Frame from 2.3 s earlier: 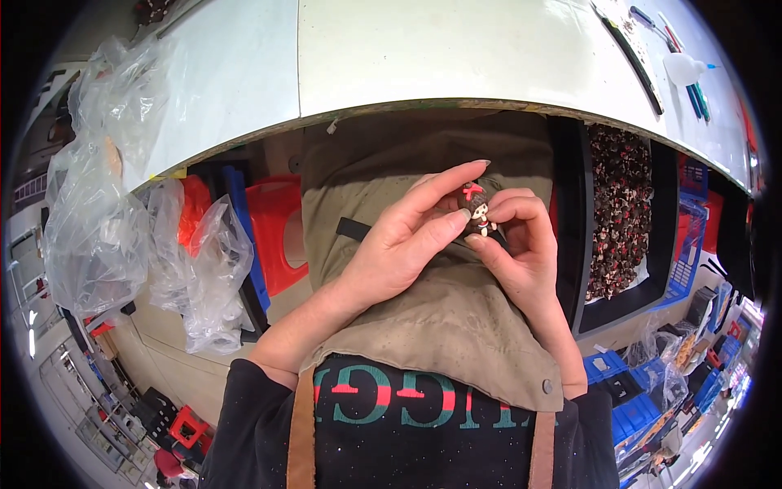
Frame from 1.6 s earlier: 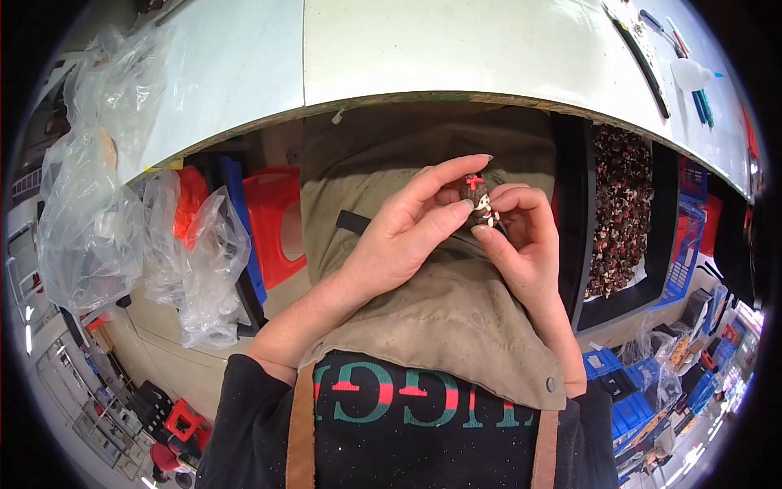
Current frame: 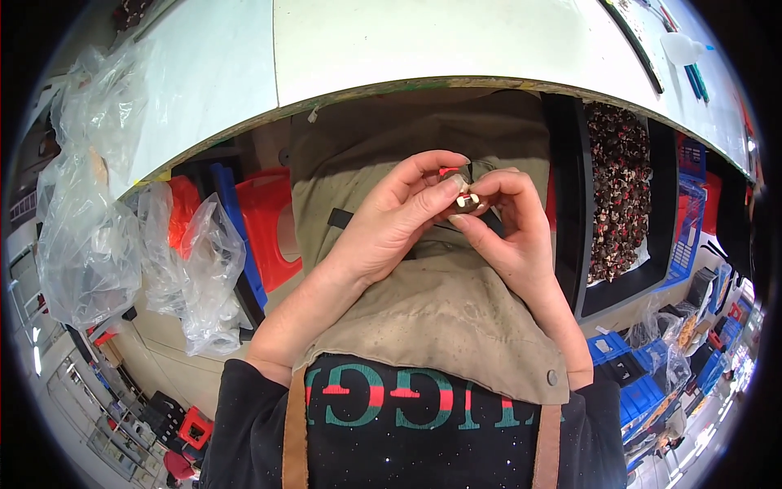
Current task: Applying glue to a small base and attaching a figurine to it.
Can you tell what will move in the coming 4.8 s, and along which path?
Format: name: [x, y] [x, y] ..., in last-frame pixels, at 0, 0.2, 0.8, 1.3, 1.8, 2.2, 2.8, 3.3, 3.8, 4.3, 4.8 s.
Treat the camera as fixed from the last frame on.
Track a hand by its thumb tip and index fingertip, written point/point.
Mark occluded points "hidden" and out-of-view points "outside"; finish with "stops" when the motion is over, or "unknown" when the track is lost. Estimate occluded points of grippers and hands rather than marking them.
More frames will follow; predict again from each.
small brown figurine with red bow: [461, 192] [463, 191] [461, 190] [459, 189] [454, 191] [452, 197] [445, 204] [466, 203] [468, 196] [459, 193] [454, 189]
left hand: [450, 180]/[463, 159] [455, 181]/[466, 155] [448, 182]/[467, 148] [441, 170]/[462, 146] [440, 171]/[458, 148] [436, 169]/[466, 160] [427, 165]/[468, 183] [439, 175]/[485, 195] [439, 170]/[492, 192] [430, 164]/[485, 187] [439, 180]/[472, 172]
right hand: [461, 224]/[477, 192] [464, 223]/[483, 190] [465, 222]/[482, 200] [465, 218]/[482, 200] [463, 220]/[480, 202] [462, 219]/[485, 180] [456, 219]/[462, 181] [468, 218]/[468, 183] [468, 215]/[472, 177] [457, 206]/[468, 173] [578, 161]/[587, 129]

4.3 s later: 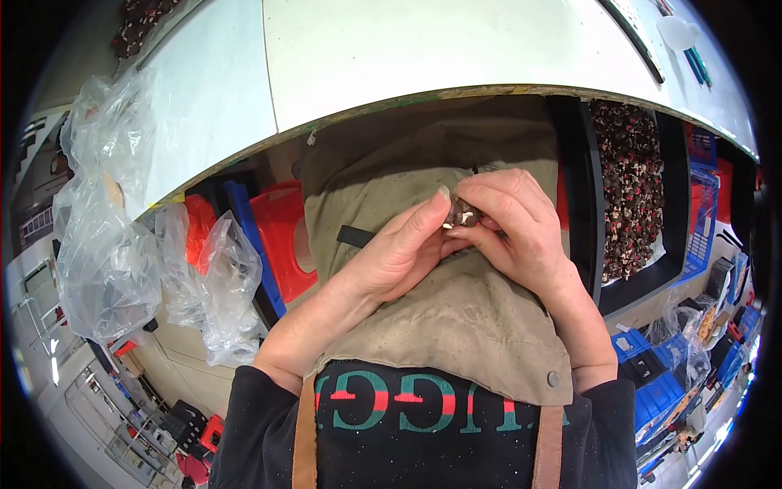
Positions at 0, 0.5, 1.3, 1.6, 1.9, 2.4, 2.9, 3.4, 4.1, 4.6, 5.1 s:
small brown figurine with red bow: [461, 213] [456, 209] [402, 195] [415, 200] [417, 215] [408, 216] [428, 227] [427, 233] [436, 229] [432, 228] [440, 232]
white glue bottle with blue nozzle: [676, 33] [676, 33] [698, 94] [611, 208] [552, 242] [525, 228] [537, 236] [520, 239] [546, 234] [513, 235] [506, 243]
left hand: [430, 187]/[488, 205] [439, 203]/[475, 189] [382, 208]/[424, 161] [404, 216]/[438, 172] [410, 235]/[437, 183] [401, 239]/[434, 185] [407, 243]/[459, 205] [395, 232]/[464, 220] [429, 248]/[460, 206] [432, 256]/[453, 203] [450, 266]/[454, 203]
right hand: [461, 225]/[469, 193] [581, 173]/[589, 138] [697, 94]/[687, 75] [590, 270]/[617, 198] [539, 289]/[571, 235] [512, 277]/[554, 224] [533, 286]/[574, 228] [532, 292]/[573, 228] [543, 290]/[582, 229] [521, 286]/[564, 233] [522, 292]/[568, 239]

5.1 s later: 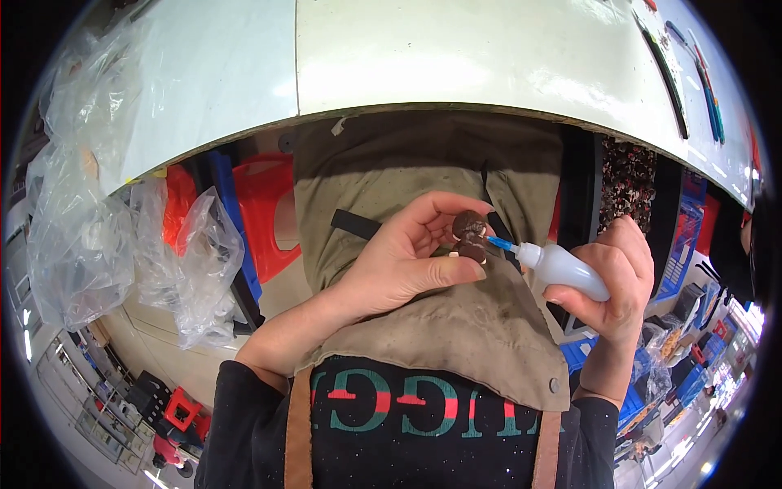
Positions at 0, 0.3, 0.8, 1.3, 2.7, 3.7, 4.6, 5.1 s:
small brown figurine with red bow: [469, 236] [479, 236] [482, 222] [491, 176] [514, 224] [454, 278] [403, 211] [237, 267]
white glue bottle with blue nozzle: [567, 271] [564, 274] [583, 344] [707, 176] hidden hidden hidden hidden
left hand: [481, 274]/[482, 206] [485, 282]/[488, 208] [516, 252]/[509, 203] [532, 208]/[513, 161] [513, 237]/[536, 221] [447, 282]/[470, 263] [357, 211]/[428, 199] [196, 282]/[260, 218]
right hand: [538, 303]/[587, 260] [544, 304]/[587, 258] [576, 263]/[596, 228] [677, 145]/[670, 121] [502, 225]/[501, 190] [452, 290]/[458, 249] [381, 234]/[383, 171] [249, 281]/[203, 265]

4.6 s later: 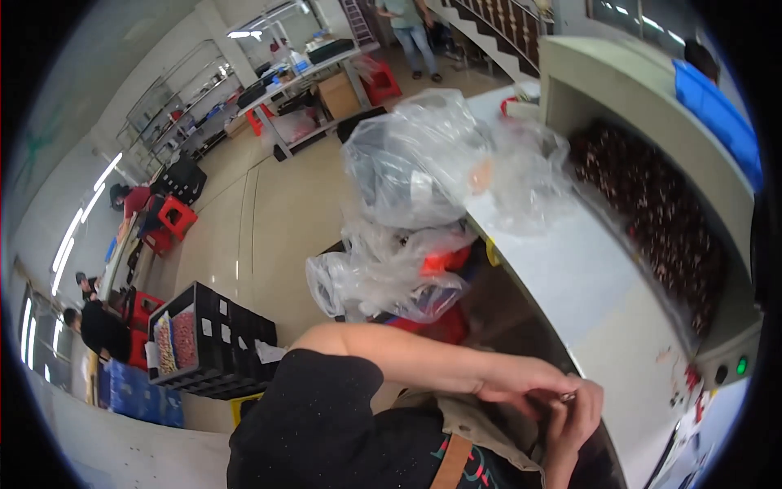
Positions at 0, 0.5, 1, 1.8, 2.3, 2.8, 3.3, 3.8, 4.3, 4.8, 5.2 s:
small brown figurine with red bow: [567, 397] [526, 346] [513, 346] [539, 380] [543, 382] [535, 382] [523, 377] [525, 380] [521, 376] [519, 384] [523, 382]
left hand: [574, 382]/[572, 402] [524, 330]/[540, 347] [512, 327]/[527, 350] [546, 360]/[547, 385] [549, 365]/[554, 388] [539, 363]/[547, 385] [527, 357]/[533, 382] [530, 360]/[540, 383] [526, 358]/[536, 380] [524, 366]/[535, 387] [529, 366]/[539, 385]
right hand: [552, 396]/[572, 383] [519, 353]/[527, 330] [508, 354]/[517, 334] [528, 383]/[545, 369] [531, 384]/[548, 368] [527, 383]/[540, 368] [517, 380]/[532, 363] [519, 380]/[530, 367] [510, 381]/[525, 368] unknown

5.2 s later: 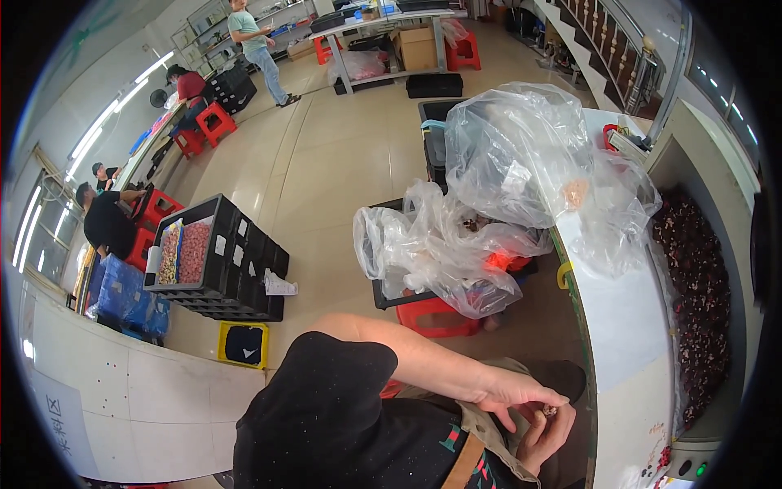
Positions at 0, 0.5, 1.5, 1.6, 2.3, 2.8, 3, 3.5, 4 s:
small brown figurine with red bow: [549, 410] [551, 410] [548, 399] [548, 398] [544, 410] [550, 427] stops
left hand: [565, 398]/[558, 415] [565, 399]/[560, 414] [561, 386]/[553, 406] [562, 385]/[554, 406] [562, 399]/[555, 417] [568, 417]/[555, 433] [569, 417]/[555, 435] [567, 419]/[555, 435] [574, 421]/[559, 436]
right hand: [541, 410]/[553, 401] [542, 411]/[557, 399] [539, 402]/[553, 389] [539, 401]/[553, 388] [538, 410]/[550, 402] [541, 424]/[554, 420] stops

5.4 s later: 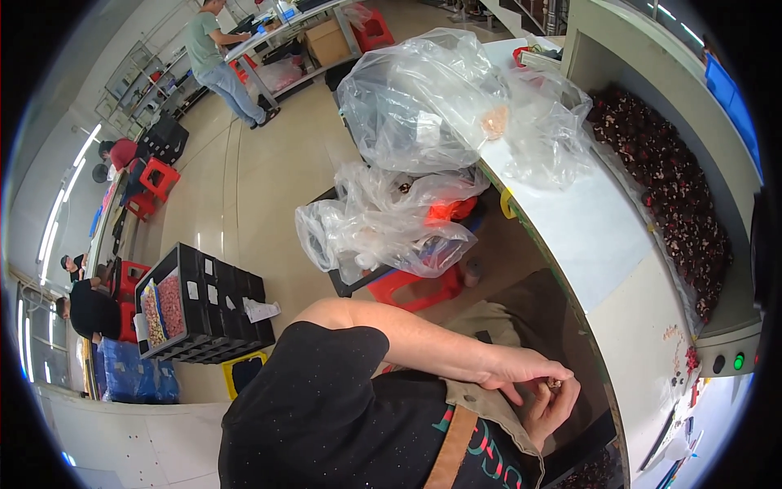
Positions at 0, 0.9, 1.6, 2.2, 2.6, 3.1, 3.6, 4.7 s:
small brown figurine with red bow: [553, 384] [546, 401] [533, 395] [532, 400] [546, 395] [543, 395] [558, 402] [556, 391]
left hand: [569, 371]/[563, 388] [559, 394]/[554, 409] [533, 385]/[537, 393] [545, 387]/[541, 403] [554, 383]/[554, 394] [550, 387]/[548, 399] [564, 391]/[558, 403] [561, 379]/[557, 395]
right hand: [544, 381]/[560, 369] [533, 394]/[553, 388] [522, 396]/[543, 390] [523, 406]/[545, 404] [537, 399]/[562, 399] [532, 396]/[556, 401] [536, 396]/[558, 394] [536, 384]/[561, 384]

